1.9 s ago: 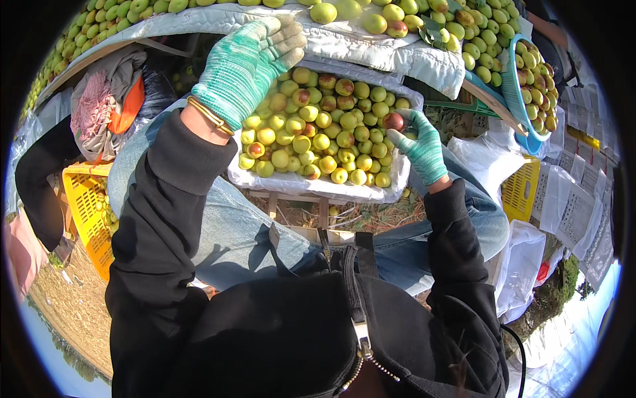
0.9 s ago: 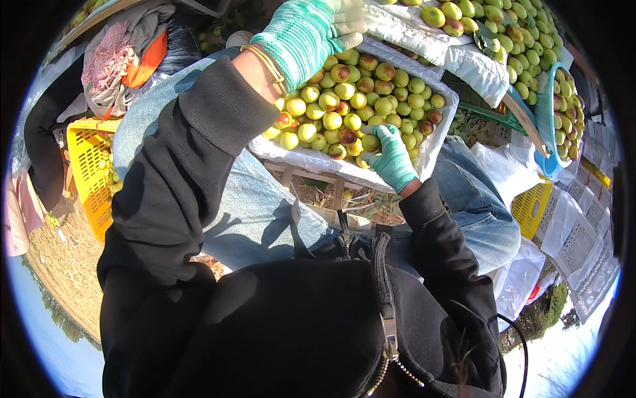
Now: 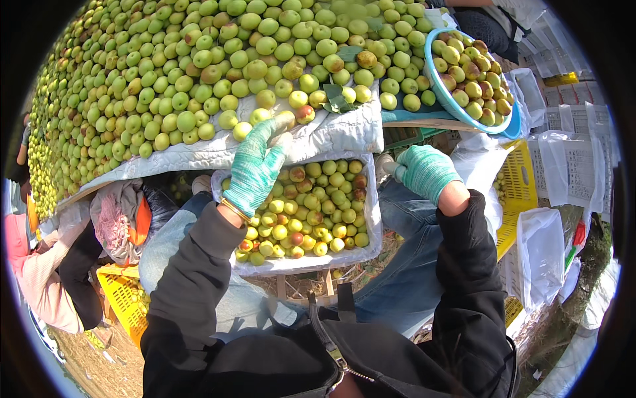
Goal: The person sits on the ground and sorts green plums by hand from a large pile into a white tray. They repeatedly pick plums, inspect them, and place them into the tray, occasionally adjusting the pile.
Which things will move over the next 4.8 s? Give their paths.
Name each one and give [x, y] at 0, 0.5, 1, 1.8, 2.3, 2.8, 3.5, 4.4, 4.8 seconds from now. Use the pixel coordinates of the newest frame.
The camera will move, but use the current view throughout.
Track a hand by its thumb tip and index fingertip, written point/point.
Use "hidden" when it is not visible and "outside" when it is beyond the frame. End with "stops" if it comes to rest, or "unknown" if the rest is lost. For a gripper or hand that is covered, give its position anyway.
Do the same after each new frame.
green plum: hidden hidden hidden hidden hidden hidden [351, 90] [392, 62] [384, 67]
left hand: [290, 138]/[292, 119] [366, 80]/[370, 74] [394, 70]/[392, 63] outside [404, 9]/[402, 7] outside outside outside outside
right hand: [384, 169]/[398, 174] [345, 179]/[349, 179] [348, 177]/[344, 181] [333, 168]/[332, 172] [328, 166]/[324, 170] [325, 147]/[322, 148] [348, 60]/[337, 73] [411, 30]/[374, 24] [403, 36]/[379, 36]

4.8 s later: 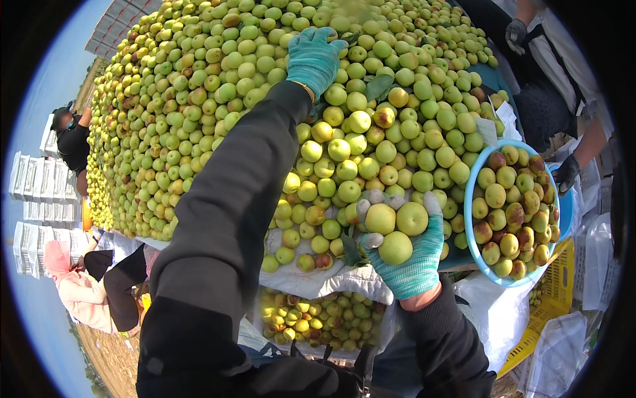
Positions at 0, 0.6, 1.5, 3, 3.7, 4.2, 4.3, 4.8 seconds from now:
green plum: [396, 248] [384, 254] [380, 254] [361, 253] [365, 252] [372, 265] [371, 266] hidden
yellow-green plum: [380, 219] [371, 227] [364, 230] [345, 232] [350, 229] [358, 238] [357, 236] hidden
yellow-green plum: [411, 218] [401, 225] [392, 223] [370, 224] [374, 222] [385, 230] [387, 230] [346, 309]
left hand: [336, 57]/[338, 41] [386, 83]/[390, 47] [248, 65]/[233, 50] [307, 23]/[305, 21] [307, 53]/[300, 44] [314, 79]/[308, 64] [313, 86]/[310, 65] [234, 224]/[238, 210]
right hand: [434, 192]/[400, 202] [422, 199]/[377, 206] [416, 196]/[380, 214] [390, 199]/[356, 216] [394, 197]/[356, 213] [414, 207]/[363, 214] [418, 212]/[362, 214] [326, 331]/[337, 291]

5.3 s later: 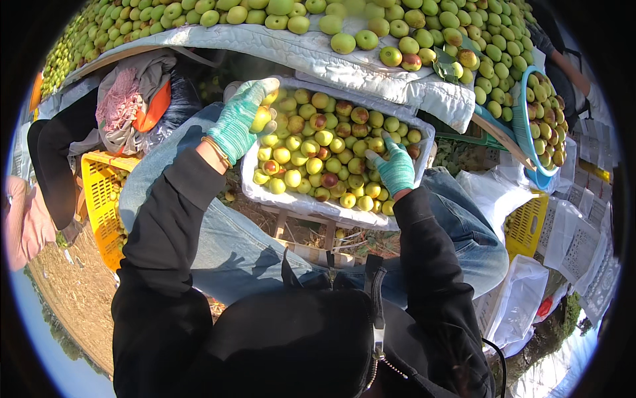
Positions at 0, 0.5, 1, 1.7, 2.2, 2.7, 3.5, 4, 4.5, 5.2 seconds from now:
yellow plum with red blush: [268, 95] [275, 121] [299, 138] [310, 188] [323, 219] [385, 194] hidden hidden hidden hidden
yellow-green plum: [260, 119] [263, 143] [286, 164] [299, 206] [297, 233] [300, 206] [331, 184] hidden hidden hidden
left hand: [268, 84]/[270, 87] [278, 109]/[279, 112] [296, 118]/[312, 138] [311, 171]/[324, 177] [324, 204]/[327, 215] [302, 177]/[315, 194] [199, 67]/[221, 49] [236, 87]/[253, 69] [254, 74]/[282, 67] [341, 62]/[355, 68]
right hand: [372, 156]/[387, 139] [375, 182]/[386, 167] [401, 163]/[412, 150] [348, 151]/[361, 137] [322, 234]/[332, 201] [383, 205]/[392, 194] [322, 198]/[330, 177] [400, 186]/[411, 177] [406, 191]/[409, 188] outside

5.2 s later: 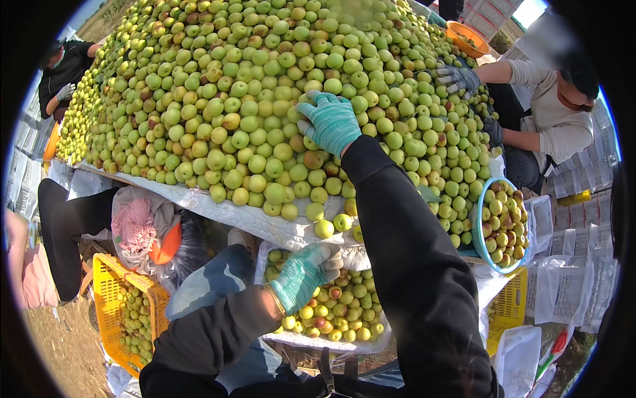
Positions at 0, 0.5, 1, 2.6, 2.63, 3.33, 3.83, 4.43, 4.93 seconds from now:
green plum: hidden hidden hidden [405, 110] [406, 110] [373, 304] hidden hidden hidden
left hand: [322, 248]/[334, 248] [329, 234]/[341, 234] [343, 233]/[352, 234] [355, 245]/[364, 246] [354, 246]/[363, 248] [314, 244]/[333, 244] [309, 243]/[324, 243] [318, 242]/[330, 243] [316, 239]/[324, 226]
right hand: [304, 124]/[304, 105] [357, 115]/[349, 98] [404, 90]/[406, 82] [403, 121]/[402, 100] [402, 121]/[405, 99] [367, 310]/[379, 295] [422, 277]/[427, 272] [494, 221]/[488, 196] [500, 213]/[494, 199]

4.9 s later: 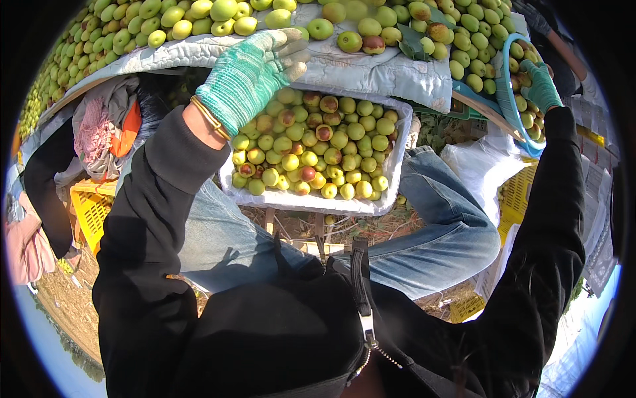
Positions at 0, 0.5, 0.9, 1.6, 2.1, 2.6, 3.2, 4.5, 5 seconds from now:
brown-spotted yellow plum: hidden [542, 65] [303, 163] hidden hidden hidden hidden hidden hidden
red and yellow plum: hidden hidden hidden hidden hidden hidden hidden [425, 144] [283, 225]
red and yellow plum: hidden hidden hidden hidden hidden hidden hidden [419, 116] [309, 198]
left hand: [282, 48]/[295, 36] [270, 43]/[290, 21] [307, 178]/[307, 136] [270, 177]/[273, 159] [267, 173]/[272, 154] [303, 156]/[310, 147] [253, 149]/[254, 132] [268, 155]/[299, 151] [269, 201]/[301, 193]
right hand: [525, 83]/[518, 64] [538, 72]/[539, 54] [308, 177]/[314, 141] [315, 162]/[315, 139] [325, 167]/[335, 142] [329, 154]/[338, 131] [381, 141]/[389, 120] [404, 147]/[409, 112] [307, 222]/[308, 182]

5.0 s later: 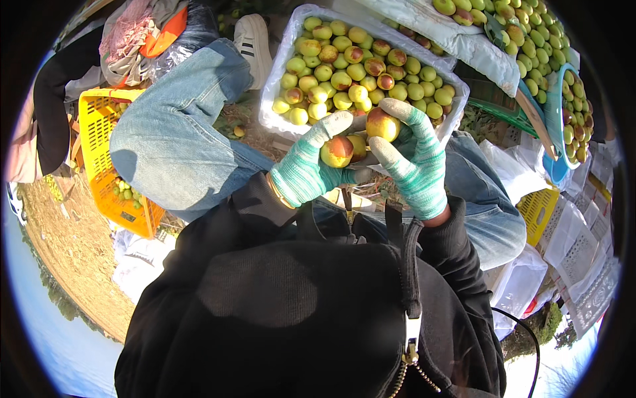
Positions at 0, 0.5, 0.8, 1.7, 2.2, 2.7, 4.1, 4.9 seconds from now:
red and yellow plum: [337, 151] [285, 186] [313, 201] hidden hidden hidden hidden hidden
red and yellow plum: [383, 123] [296, 160] [334, 180] hidden hidden hidden hidden hidden
pale yellow-green plum: hidden hidden hidden [314, 158] hidden hidden [103, 80] hidden
left hand: [332, 116]/[363, 123] [282, 153]/[303, 140] [326, 165]/[334, 171] [316, 160]/[313, 140] [315, 120]/[315, 111] [323, 122]/[321, 107] [111, 84]/[104, 79] [125, 55]/[133, 43]
right hand: [374, 148]/[385, 107] [336, 127]/[337, 108] [331, 198]/[330, 157] [319, 177]/[320, 142] [331, 118]/[340, 107] [332, 124]/[342, 107] [339, 132]/[356, 114] [344, 133]/[353, 109]

